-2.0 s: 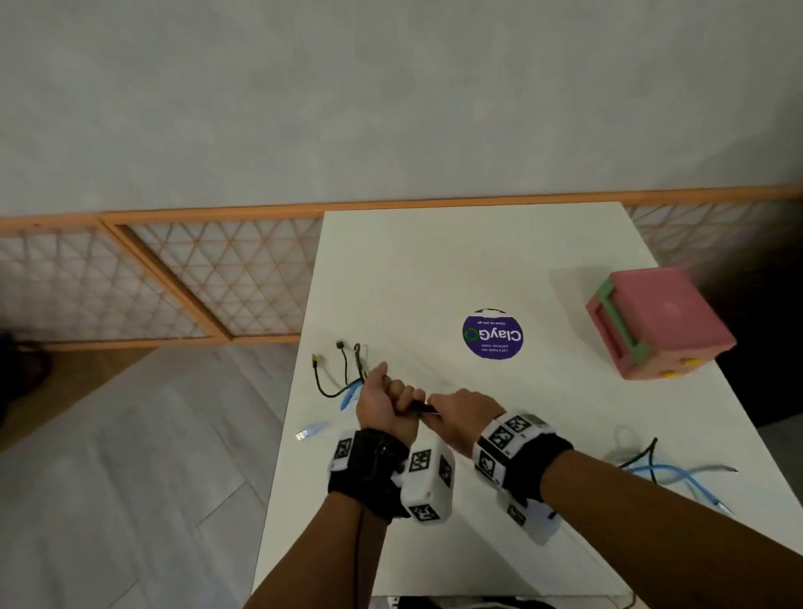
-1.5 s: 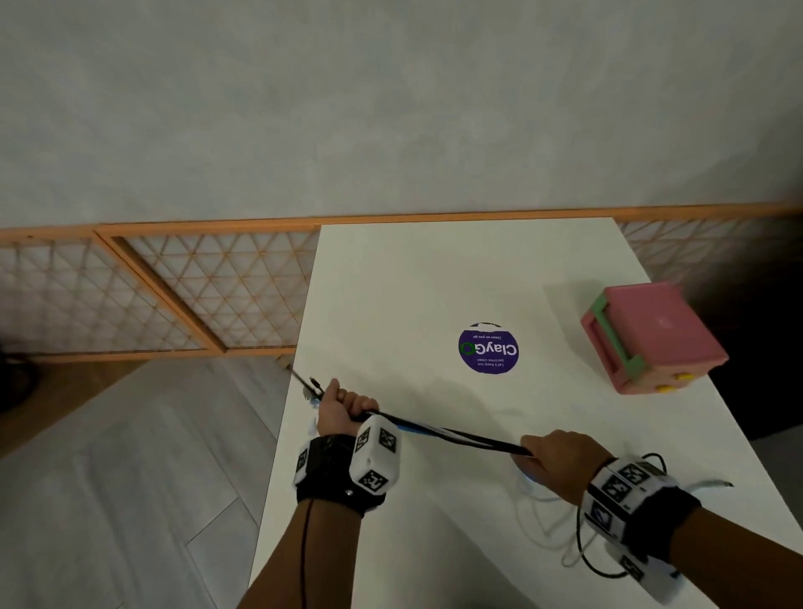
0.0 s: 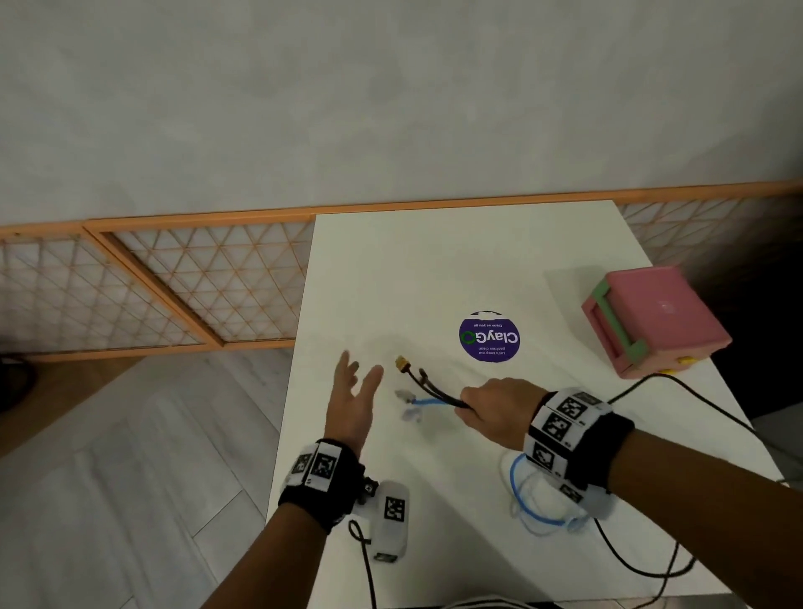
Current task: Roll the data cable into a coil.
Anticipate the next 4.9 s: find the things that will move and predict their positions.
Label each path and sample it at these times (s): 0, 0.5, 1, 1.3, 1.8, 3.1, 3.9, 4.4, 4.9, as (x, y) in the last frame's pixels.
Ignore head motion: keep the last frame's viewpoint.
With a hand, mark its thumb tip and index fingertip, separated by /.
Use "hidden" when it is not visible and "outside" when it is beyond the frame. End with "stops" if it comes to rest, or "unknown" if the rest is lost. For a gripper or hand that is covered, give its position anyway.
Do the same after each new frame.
bundle of blue, black and white data cables: (483, 412) (463, 369) (499, 379) (468, 375) (456, 357) (420, 324) (446, 352) (456, 361) (465, 352)
left hand: (379, 367)/(353, 351) (459, 383)/(458, 399) (481, 390)/(471, 367) (499, 395)/(486, 366) (484, 379)/(477, 356) (449, 312)/(447, 333) (474, 365)/(443, 384) (479, 387)/(451, 393) (478, 376)/(475, 374)
right hand: (455, 404)/(472, 410) (459, 375)/(486, 388) (459, 332)/(472, 353) (453, 319)/(440, 336) (455, 301)/(438, 333) (452, 436)/(468, 451) (468, 336)/(464, 296) (468, 345)/(458, 322) (488, 329)/(461, 298)

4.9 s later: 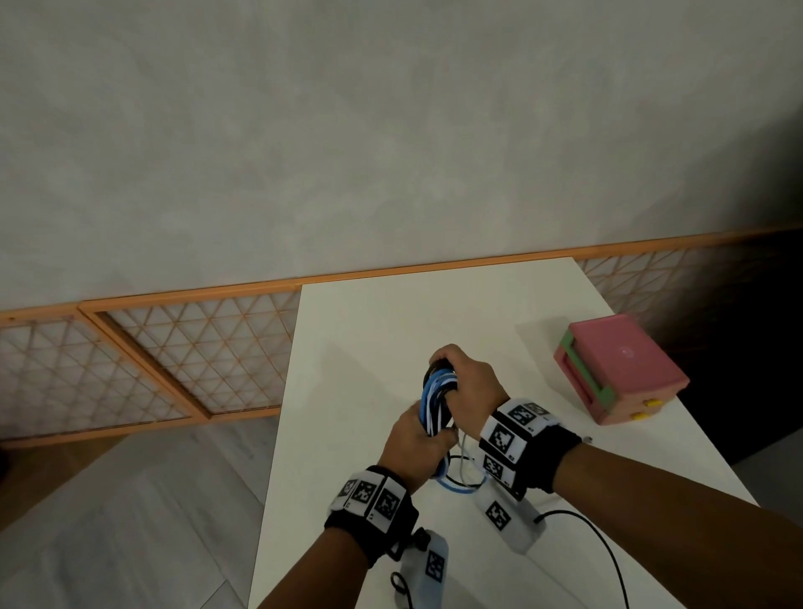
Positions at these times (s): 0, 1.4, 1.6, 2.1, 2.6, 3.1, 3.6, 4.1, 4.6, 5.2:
bundle of blue, black and white data cables: (437, 408) (419, 379) (405, 371) (385, 367) (380, 386) (425, 396) (446, 407) (444, 389) (446, 379) (420, 375)
left hand: (452, 430)/(448, 428) (451, 387)/(451, 404) (436, 373)/(439, 388) (411, 354)/(417, 367) (411, 387)/(395, 412) (460, 432)/(421, 425) (476, 437)/(451, 443) (476, 414)/(466, 408) (485, 400)/(485, 402) (455, 373)/(455, 393)
right hand: (455, 385)/(429, 357) (431, 371)/(412, 338) (436, 441)/(425, 366) (436, 475)/(434, 483) (479, 403)/(498, 414) (443, 386)/(455, 393) (458, 384)/(443, 360) (455, 365)/(436, 357) (455, 360)/(434, 344) (474, 440)/(467, 384)

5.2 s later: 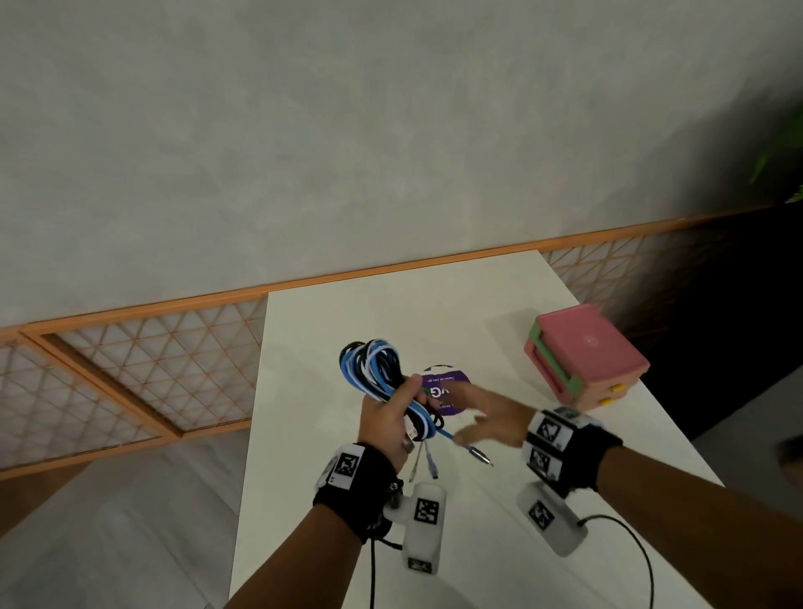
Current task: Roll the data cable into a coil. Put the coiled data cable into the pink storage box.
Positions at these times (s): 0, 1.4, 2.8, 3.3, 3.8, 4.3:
bundle of blue, black and white data cables: (386, 382) (429, 425) (515, 385) (600, 370) stops
pink storage box drawer with yellow knob: (606, 398) (606, 398) (606, 398) (606, 398) (616, 397) (626, 423)
left hand: (422, 376)/(423, 397) (466, 459)/(464, 444) (518, 403)/(509, 406) (589, 372)/(584, 366) (590, 379)/(583, 372) (588, 382)/(581, 373)
right hand: (444, 443)/(436, 386) (438, 448)/(433, 420) (614, 407)/(603, 415) (611, 407)/(603, 412) (615, 407)/(609, 406) (643, 461)/(644, 461)

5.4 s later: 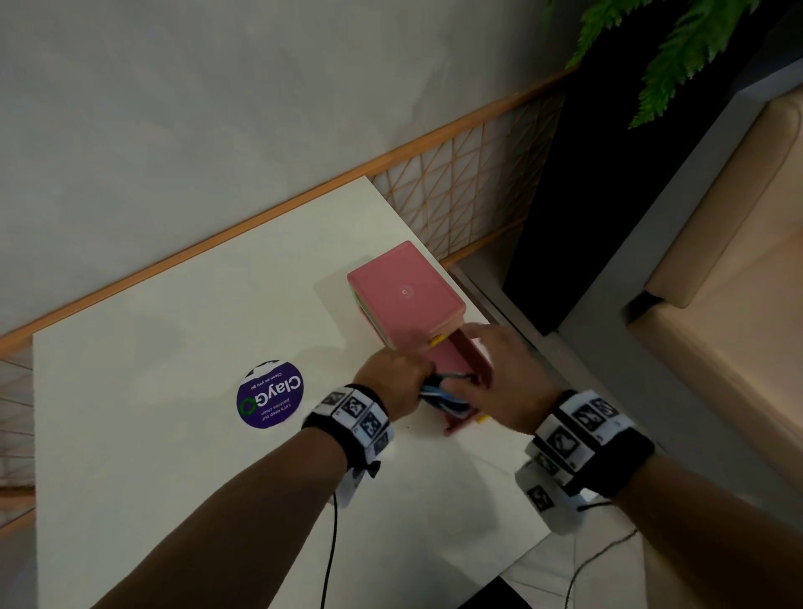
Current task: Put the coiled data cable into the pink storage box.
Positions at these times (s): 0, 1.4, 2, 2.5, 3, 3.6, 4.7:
bundle of blue, black and white data cables: (444, 392) (464, 366) (449, 369) (441, 366) (437, 357) (436, 359) (427, 359)
pink storage box drawer with yellow knob: (460, 374) (460, 374) (460, 374) (460, 374) (460, 374) (460, 374) (451, 354)
left hand: (417, 381)/(427, 370) (426, 361)/(408, 299) (411, 347)/(412, 311) stops
right hand: (442, 379)/(453, 337) (477, 391)/(490, 373) (470, 381)/(483, 367) (456, 396)/(451, 340) (453, 385)/(447, 335) (449, 395)/(451, 335) (433, 395)/(424, 342)

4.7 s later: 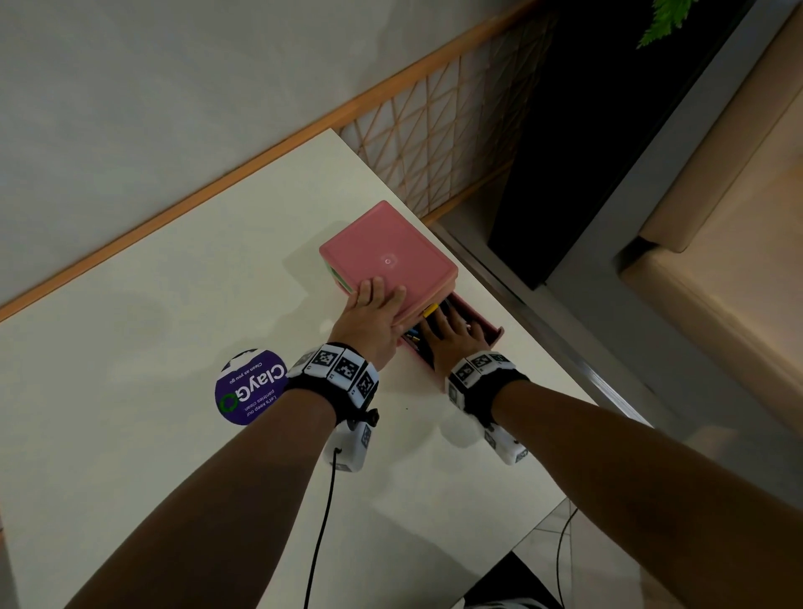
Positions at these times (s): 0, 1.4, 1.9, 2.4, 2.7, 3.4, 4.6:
bundle of blue, black and white data cables: (420, 334) (432, 332) (439, 328) hidden hidden hidden hidden
pink storage box drawer with yellow knob: (452, 333) (435, 335) (448, 329) (429, 309) (429, 311) (431, 308) (428, 304)
left hand: (400, 320)/(398, 282) (400, 320)/(397, 283) (412, 309)/(428, 280) (412, 308)/(427, 278) (409, 307)/(427, 278) (412, 310)/(418, 275) (416, 312)/(420, 278)
right hand: (430, 372)/(416, 316) (446, 356)/(441, 326) (477, 338)/(468, 342) (444, 316)/(435, 306) (433, 321)/(432, 308) (419, 316)/(424, 325) (444, 314)/(428, 310)

